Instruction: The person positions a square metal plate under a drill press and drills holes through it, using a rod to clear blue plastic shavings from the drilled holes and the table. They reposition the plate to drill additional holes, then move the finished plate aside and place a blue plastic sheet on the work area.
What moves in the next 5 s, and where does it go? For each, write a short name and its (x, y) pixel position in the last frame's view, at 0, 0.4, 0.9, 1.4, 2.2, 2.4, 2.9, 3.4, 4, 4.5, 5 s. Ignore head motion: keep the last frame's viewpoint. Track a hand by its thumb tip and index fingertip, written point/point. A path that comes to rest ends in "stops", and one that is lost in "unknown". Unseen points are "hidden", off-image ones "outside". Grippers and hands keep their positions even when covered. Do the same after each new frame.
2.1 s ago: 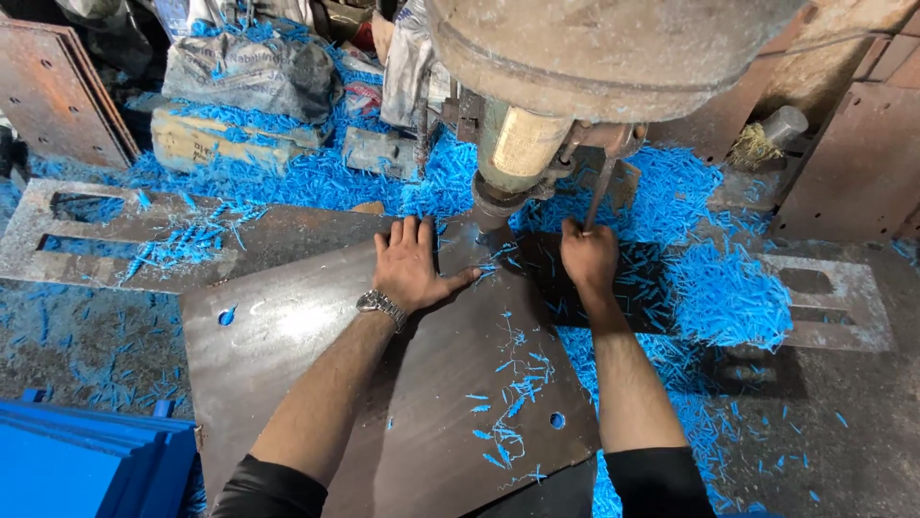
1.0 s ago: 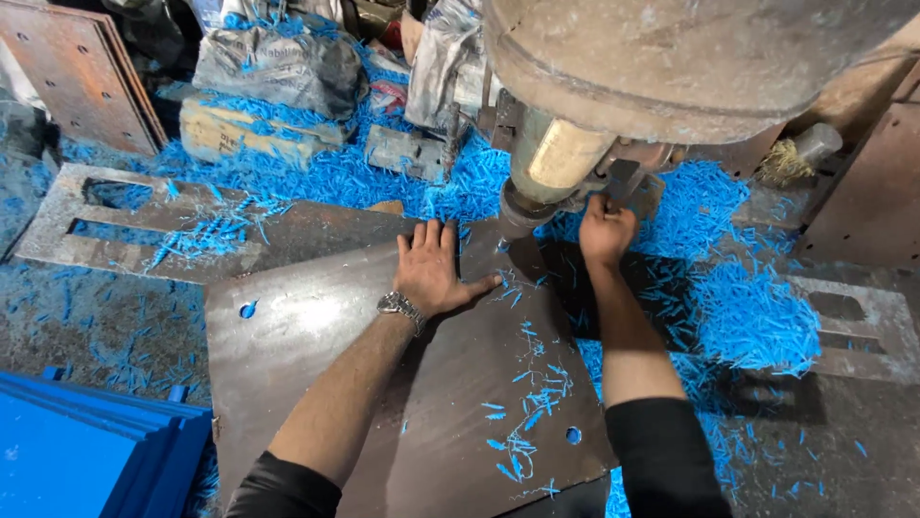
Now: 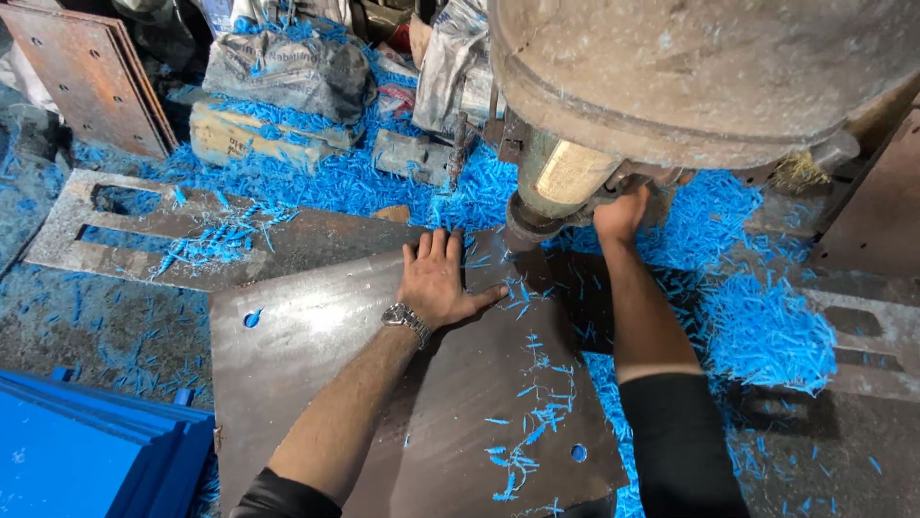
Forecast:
dark brown square plate with corner holes: (417, 386) (415, 387) (415, 385) (417, 387) (415, 386) (415, 391) (412, 402) (397, 442) (380, 474) (310, 443) (299, 460)
drill press feed handle: (632, 178) (635, 178) hidden hidden hidden (644, 186) (669, 193) (669, 247) stops
left hand: (502, 294)/(455, 234) (501, 295)/(456, 232) (502, 296)/(454, 235) (502, 296)/(455, 232) (502, 295)/(456, 236) (502, 294)/(455, 236) (503, 300)/(449, 238) (507, 347)/(460, 274) outside outside/(109, 481) (108, 470)/(122, 462)
right hand: (603, 185)/(618, 173) (635, 168)/(621, 174) (648, 165)/(636, 148) (645, 152)/(624, 138) (584, 165)/(591, 170) (589, 203)/(598, 214) outside/(862, 232) (587, 382)/(594, 369) (558, 392)/(571, 404) (500, 480)/(514, 493) (516, 517)/(527, 497)

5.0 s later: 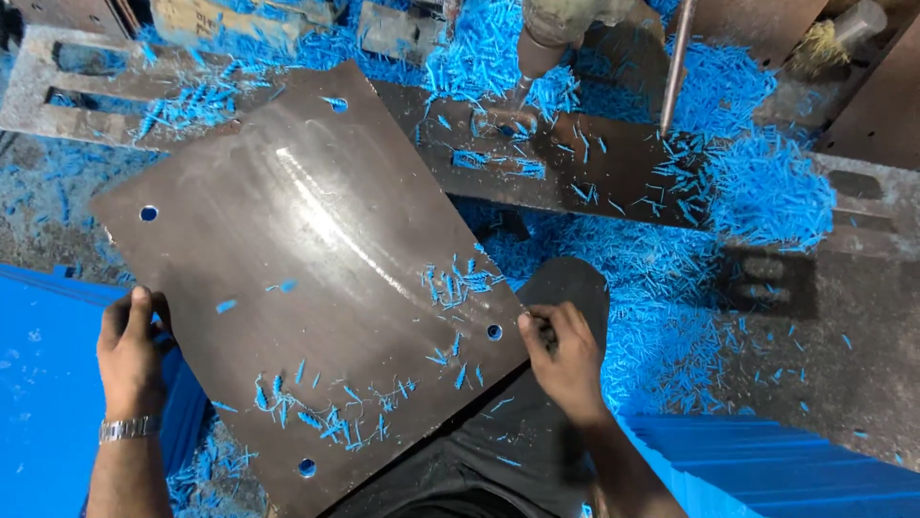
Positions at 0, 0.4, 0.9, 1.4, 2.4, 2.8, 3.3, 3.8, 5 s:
dark brown square plate with corner holes: (316, 285) (327, 275) (388, 303) (427, 285) (442, 275) stops
drill press feed handle: (678, 50) (678, 50) (678, 50) (678, 50) (678, 50) (678, 50) (678, 50) outside (711, 46)
left hand: (138, 295)/(150, 295) (164, 290)/(161, 287) (230, 285)/(229, 276) (281, 237)/(275, 230) (468, 153)/(433, 86) (502, 152)/(460, 85) (505, 151)/(453, 90) stops
right hand: (520, 327)/(530, 315) (519, 390)/(530, 331) unknown

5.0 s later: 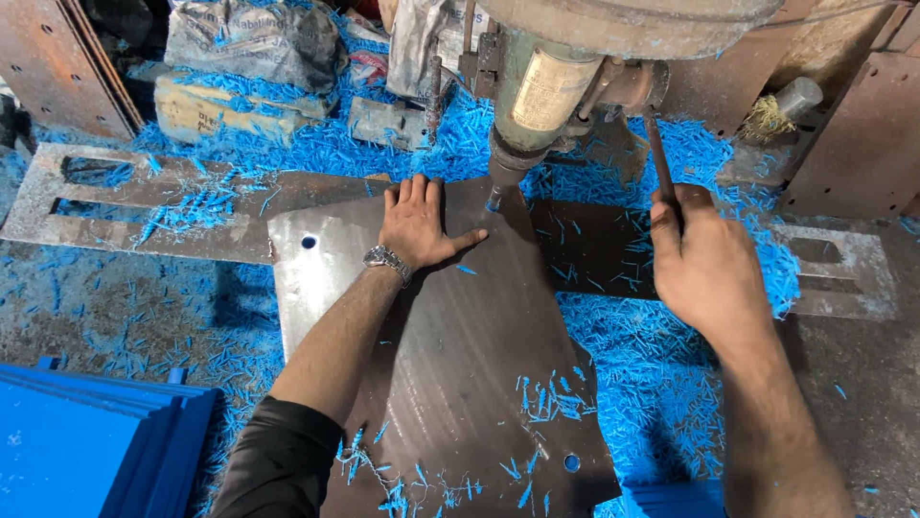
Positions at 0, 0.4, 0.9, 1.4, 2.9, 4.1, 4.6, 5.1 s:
drill press feed handle: (660, 155) (656, 154) (649, 155) (656, 155) (637, 157) (634, 163) (626, 171) (622, 169)
right hand: (664, 213)/(663, 214) (662, 216)/(658, 211) (652, 214)/(643, 205) (654, 224)/(652, 206) (628, 218)/(622, 203) (602, 229)/(596, 256) (593, 213)/(589, 238) (594, 204)/(583, 232)

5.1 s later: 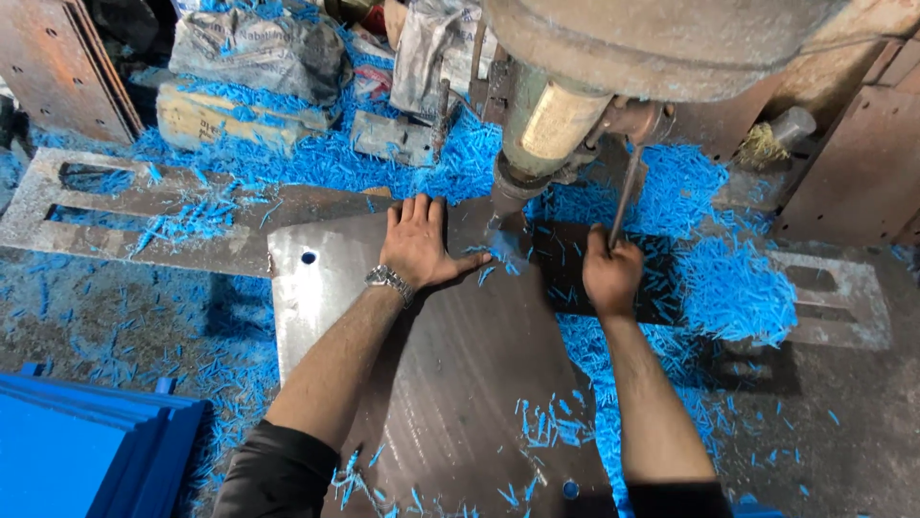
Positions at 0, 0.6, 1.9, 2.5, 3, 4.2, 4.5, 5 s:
drill press feed handle: (627, 190) (626, 179) (621, 170) (616, 163) (611, 154) (621, 141) (622, 145) (618, 149)
right hand: (599, 227)/(588, 254) (600, 215)/(588, 244) (588, 206)/(586, 225) (598, 199)/(587, 206) (600, 169)/(589, 180) (592, 134)/(596, 127) (597, 135)/(600, 127) (603, 119)/(602, 107)

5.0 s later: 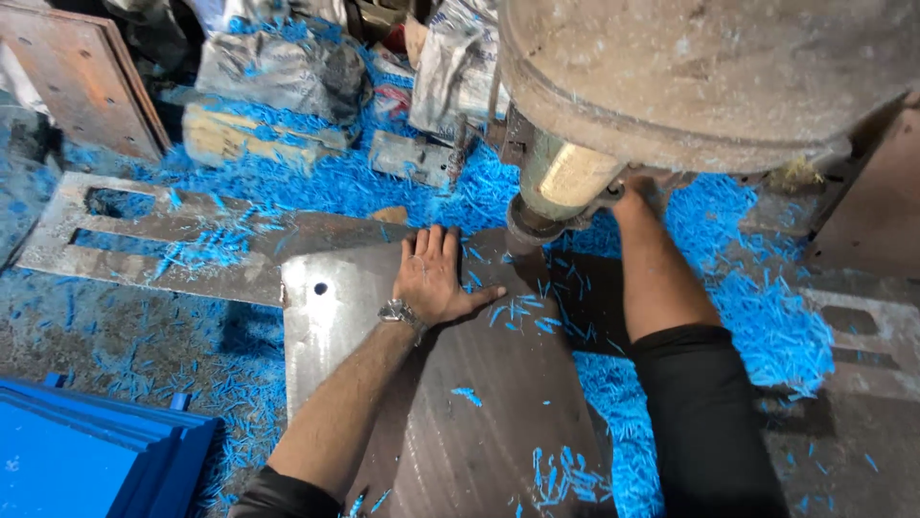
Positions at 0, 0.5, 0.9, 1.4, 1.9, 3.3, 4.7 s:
dark brown square plate with corner holes: (446, 400) (440, 400) (437, 407) (437, 426) (429, 437) (436, 477) outside
drill press feed handle: (641, 176) (644, 181) (646, 187) (659, 201) (675, 211) stops
left hand: (497, 297)/(454, 232) (496, 297)/(451, 234) (500, 301)/(452, 237) (496, 296)/(443, 234) (441, 296)/(399, 253) (233, 472)/(228, 468) (744, 512)/(727, 494)
right hand: (627, 148)/(626, 136) (628, 157)/(627, 148) (596, 237)/(602, 246) (767, 284)/(761, 218) outside (600, 438)/(598, 445) outside

